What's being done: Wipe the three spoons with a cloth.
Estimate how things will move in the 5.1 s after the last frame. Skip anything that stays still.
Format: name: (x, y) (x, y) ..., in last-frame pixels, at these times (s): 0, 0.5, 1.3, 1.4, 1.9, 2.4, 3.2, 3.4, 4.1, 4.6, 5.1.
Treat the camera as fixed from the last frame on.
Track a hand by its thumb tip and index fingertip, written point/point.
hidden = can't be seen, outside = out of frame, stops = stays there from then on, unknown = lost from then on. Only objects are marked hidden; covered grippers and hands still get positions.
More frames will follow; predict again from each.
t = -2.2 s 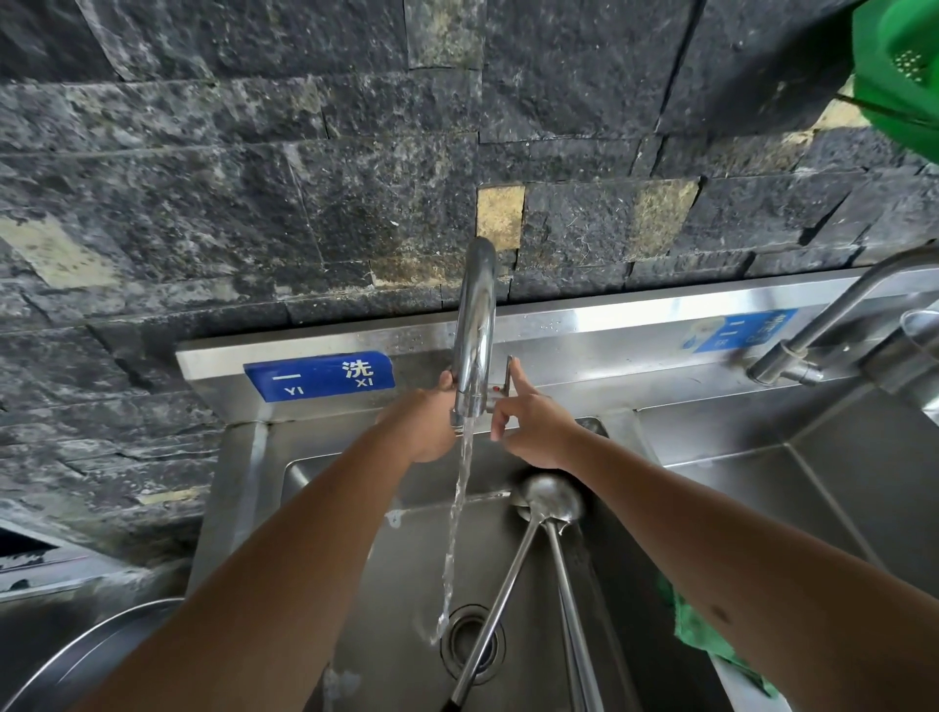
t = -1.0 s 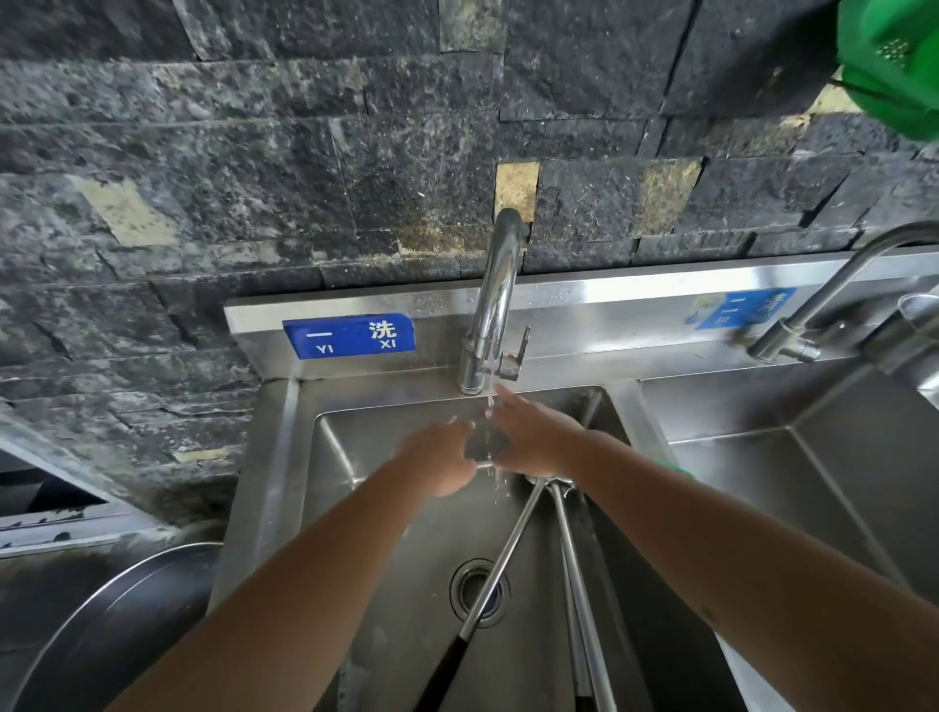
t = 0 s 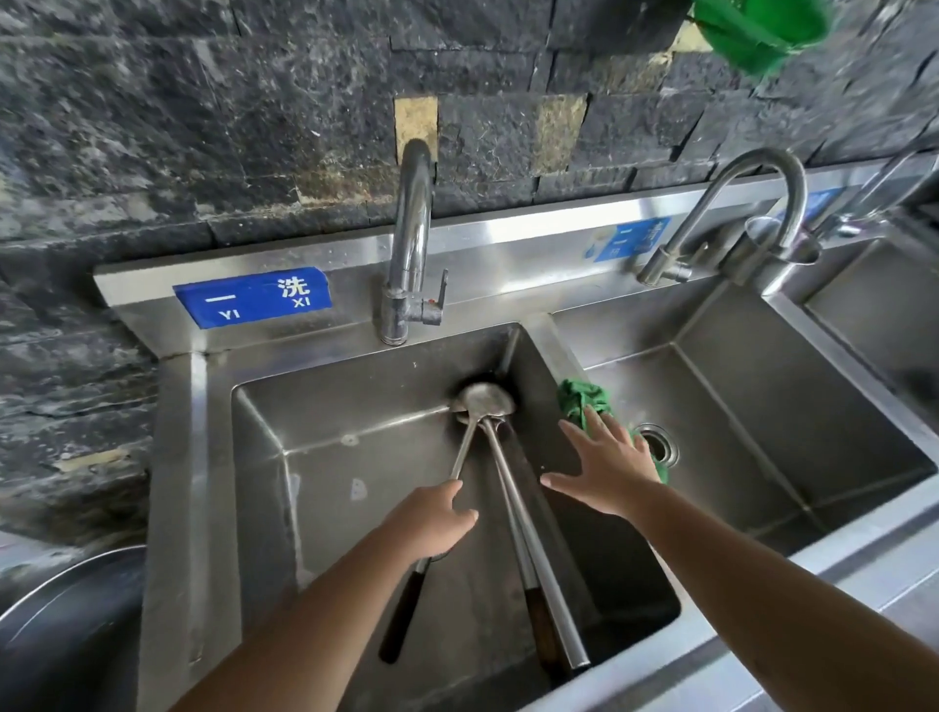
steel ladle with dark wooden grip: (455, 473) (455, 473) (454, 470) (461, 463) (471, 443) (479, 465) (467, 414) (483, 421) (472, 423) (459, 432) (474, 471)
green cloth: (594, 411) (594, 411) (594, 411) (594, 411) (594, 411) (675, 385) (534, 305) (601, 378) (593, 398) (625, 425) (668, 402)
left hand: (475, 511)/(459, 479) (474, 480)/(457, 458) (471, 451)/(471, 451) (476, 450)/(475, 449) (477, 448)/(475, 455) (498, 472)/(487, 472) (492, 409)/(471, 421) (500, 428)/(473, 454) (486, 428)/(466, 473) (490, 440)/(464, 461) (493, 451)/(499, 471)
right hand: (541, 476)/(560, 416) (550, 435)/(560, 385) (555, 433)/(563, 388) (557, 432)/(566, 387) (560, 426)/(565, 389) (622, 391)/(639, 348) (460, 373)/(447, 330) (471, 329)/(453, 303) (546, 342)/(535, 291) (585, 423)/(587, 360) (619, 363)/(630, 301)

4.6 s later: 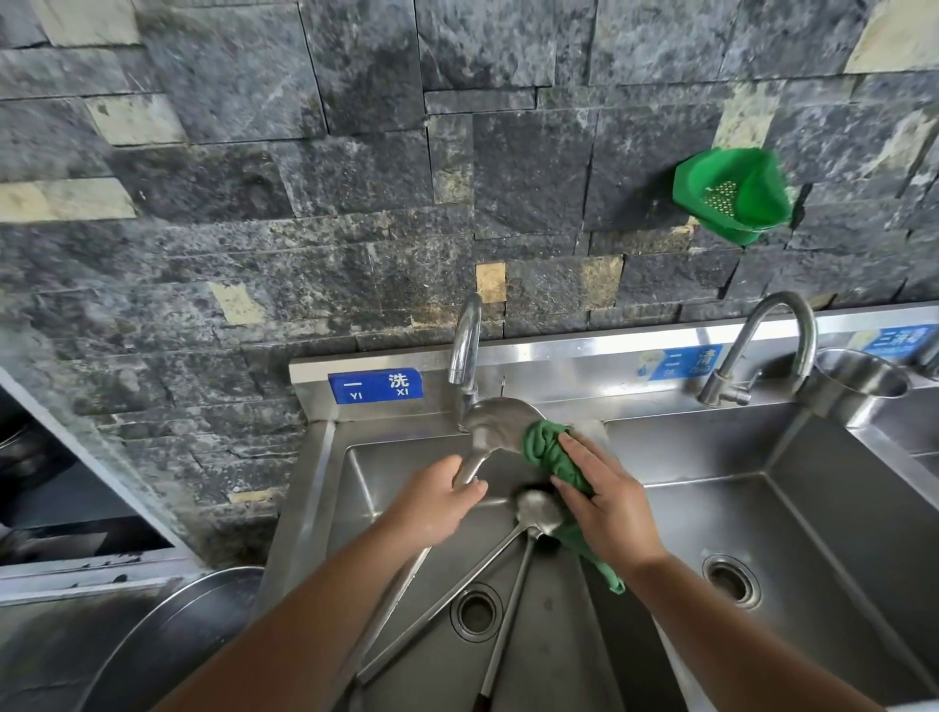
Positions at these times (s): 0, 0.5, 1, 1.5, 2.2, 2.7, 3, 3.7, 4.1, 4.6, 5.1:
steel ladle with dark wooden grip: (464, 476) (471, 505) (471, 551) (506, 543) (492, 499) (523, 531) (560, 532) (718, 556) (779, 576) (769, 616) (755, 622)
green cloth: (562, 477) (582, 459) (542, 430) (542, 471) (613, 568) (648, 554) stops
left hand: (481, 483)/(461, 493) (484, 492)/(485, 506) (507, 510)/(510, 524) (515, 523)/(512, 532) (510, 504)/(508, 514) (538, 530)/(536, 541) (576, 532)/(583, 536) (739, 538)/(762, 518) (786, 594)/(796, 593) (794, 666)/(792, 656) (788, 683)/(778, 661)
right hand: (557, 485)/(559, 437) (572, 439)/(583, 396) (504, 486)/(519, 428) (536, 542)/(515, 470) (619, 583)/(595, 533) (621, 608)/(623, 538) (615, 608)/(607, 542) (697, 581)/(699, 595) (769, 584)/(768, 590) (765, 618)/(764, 618) (748, 626)/(755, 616)

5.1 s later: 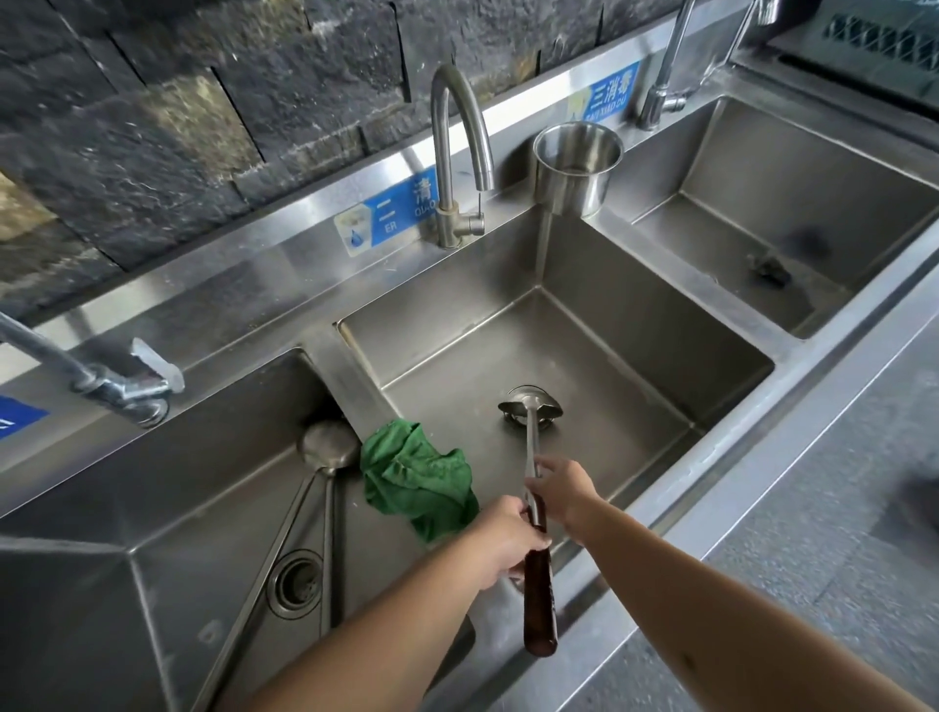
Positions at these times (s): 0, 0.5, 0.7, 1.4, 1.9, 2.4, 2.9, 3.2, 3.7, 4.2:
steel ladle with dark wooden grip: (531, 470) (529, 471) (528, 463) (504, 446) stops
all-steel ladle: (274, 551) (274, 551) (274, 551) (274, 551) (274, 551) (280, 505) (264, 506) (230, 522) (98, 552) outside
green cloth: (418, 479) (418, 479) (418, 479) (418, 479) (418, 479) (418, 479) (418, 479) (418, 479) (361, 435) outside
left hand: (549, 544)/(543, 518) (539, 562)/(532, 548) (515, 550)/(504, 517) (304, 602)/(309, 592) (291, 554)/(286, 537) (311, 492)/(304, 498) (292, 499)/(290, 510) (268, 518)/(254, 535) (174, 536)/(176, 538) (100, 527)/(99, 542)
right hand: (523, 483)/(532, 462) (506, 494)/(524, 482) (504, 474)/(521, 461) (366, 519)/(353, 450) (361, 480)/(349, 434) (343, 475)/(344, 425) (346, 474)/(349, 425) (340, 472)/(344, 423) (352, 466)/(344, 434) outside

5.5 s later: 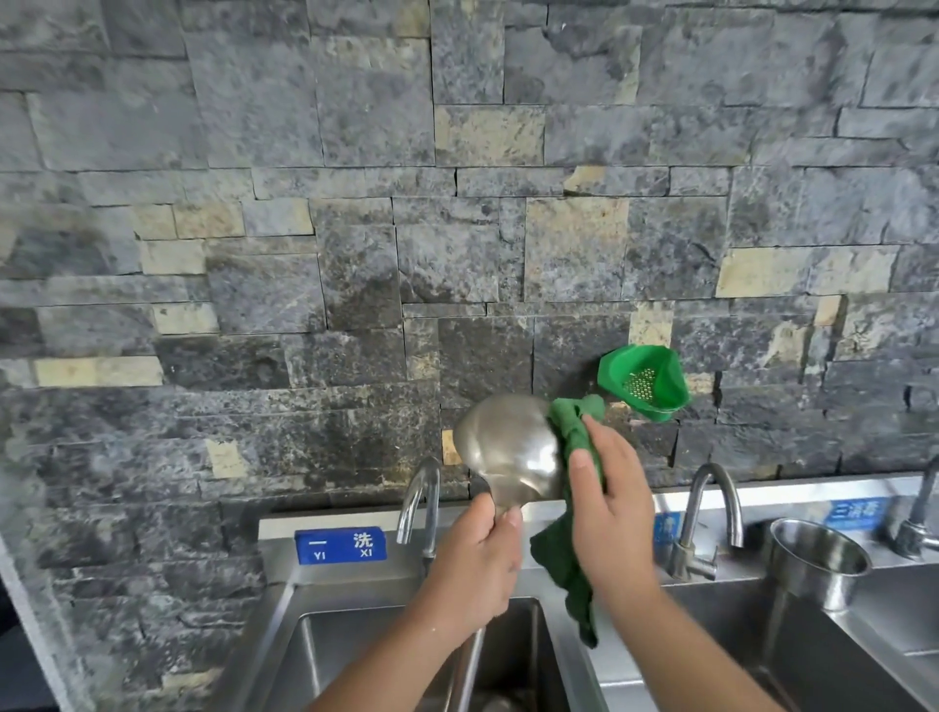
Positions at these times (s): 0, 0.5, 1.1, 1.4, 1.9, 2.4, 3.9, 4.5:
all-steel ladle: (493, 521) (498, 546) (494, 565) (482, 583) (475, 617) (490, 620) outside outside
green cloth: (572, 492) (536, 467) (513, 474) (502, 496) (507, 572) (528, 529) outside outside
left hand: (515, 509)/(504, 538) (519, 532)/(519, 520) (515, 557)/(513, 582) (501, 572)/(495, 597) (497, 609)/(491, 638) (511, 600)/(503, 623) outside/(581, 703) outside
right hand: (579, 450)/(577, 416) (517, 504)/(493, 487) (525, 522)/(514, 463) (507, 560)/(521, 505) (525, 628)/(519, 581) (557, 532)/(537, 516) outside outside

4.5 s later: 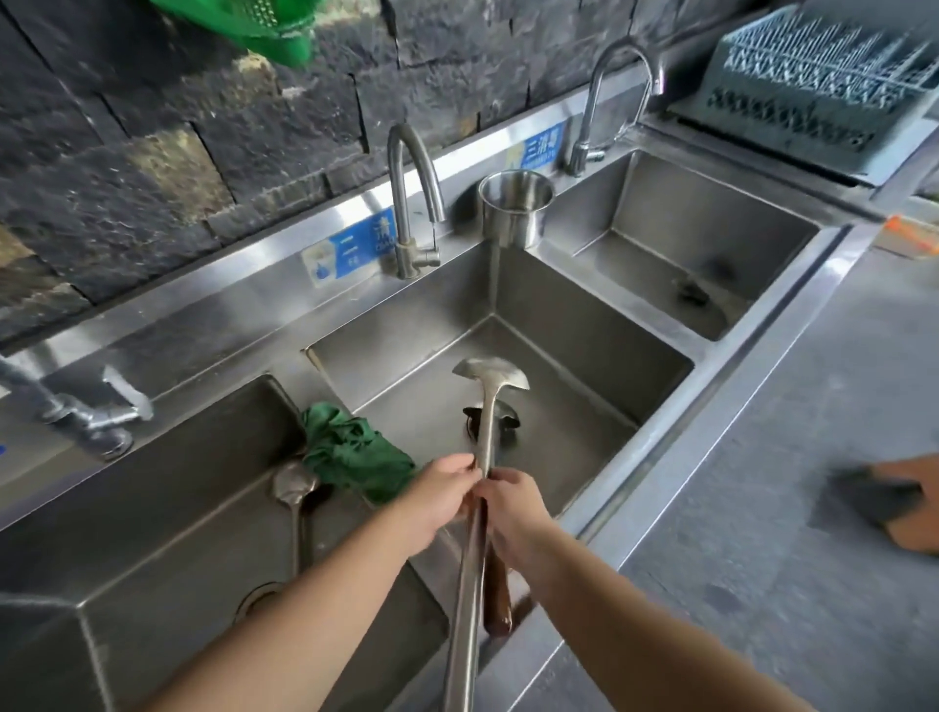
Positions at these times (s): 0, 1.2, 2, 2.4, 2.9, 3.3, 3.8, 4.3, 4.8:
all-steel ladle: (481, 484) (477, 492) (478, 465) stops
steel ladle with brown wooden grip: (296, 543) (296, 543) (296, 543) (296, 543) (278, 561) (289, 555) (255, 550) (152, 569) (38, 617)
green cloth: (357, 452) (357, 452) (357, 452) (357, 452) (357, 452) (357, 452) (357, 452) (354, 461) (128, 410)
left hand: (478, 475)/(486, 461) (474, 565)/(446, 501) (384, 583)/(359, 546) (297, 587)/(270, 572) (300, 549)/(292, 547) (299, 529)/(298, 537) (277, 522)/(273, 527) (175, 531)/(180, 560) (60, 521)/outside
right hand: (477, 494)/(465, 493) (450, 492)/(474, 474) (404, 487)/(428, 449) (308, 485)/(305, 422) (303, 479)/(294, 432) (299, 475)/(294, 430) (312, 468)/(312, 433) (285, 461)/(290, 434) outside

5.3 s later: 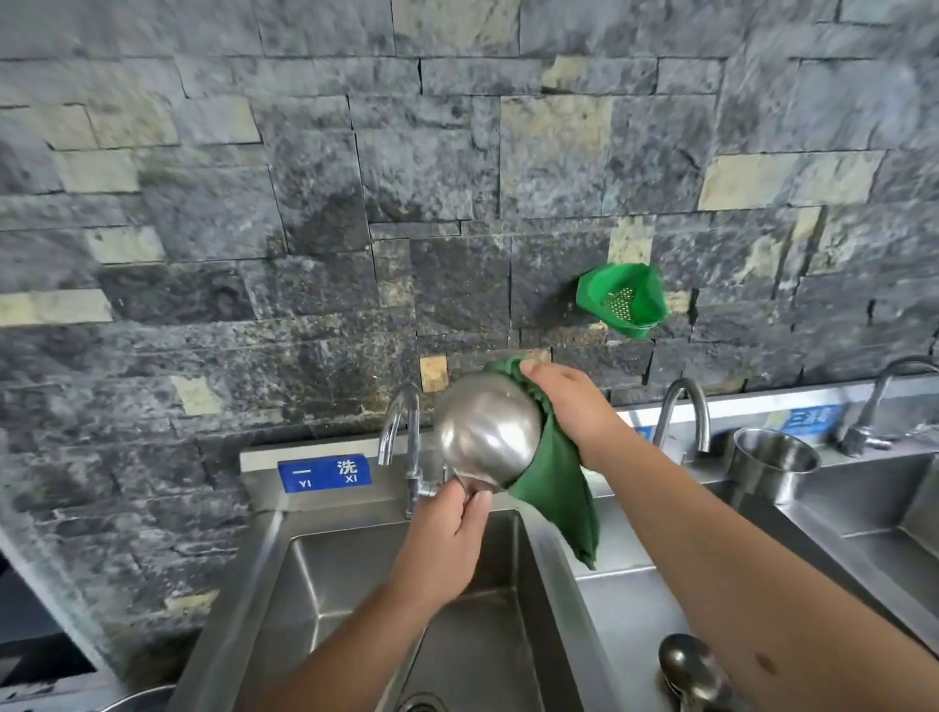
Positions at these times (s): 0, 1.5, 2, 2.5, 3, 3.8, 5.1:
steel ladle with brown wooden grip: (462, 506) (477, 521) (475, 524) (464, 539) (453, 576) (493, 626) (663, 670)
green cloth: (558, 462) (590, 467) (509, 422) (502, 487) (557, 598) (572, 605) (572, 605)
left hand: (491, 487)/(480, 517) (502, 508)/(501, 516) (507, 491)/(509, 508) (493, 514)/(493, 528) (482, 552)/(479, 567) (523, 596)/(524, 605) (659, 697)/(658, 710)
right hand: (516, 362)/(505, 383) (620, 391)/(594, 398) (491, 461)/(503, 402) (500, 555)/(481, 471) (550, 609)/(539, 567) (543, 639)/(564, 597) (654, 652)/(658, 670)

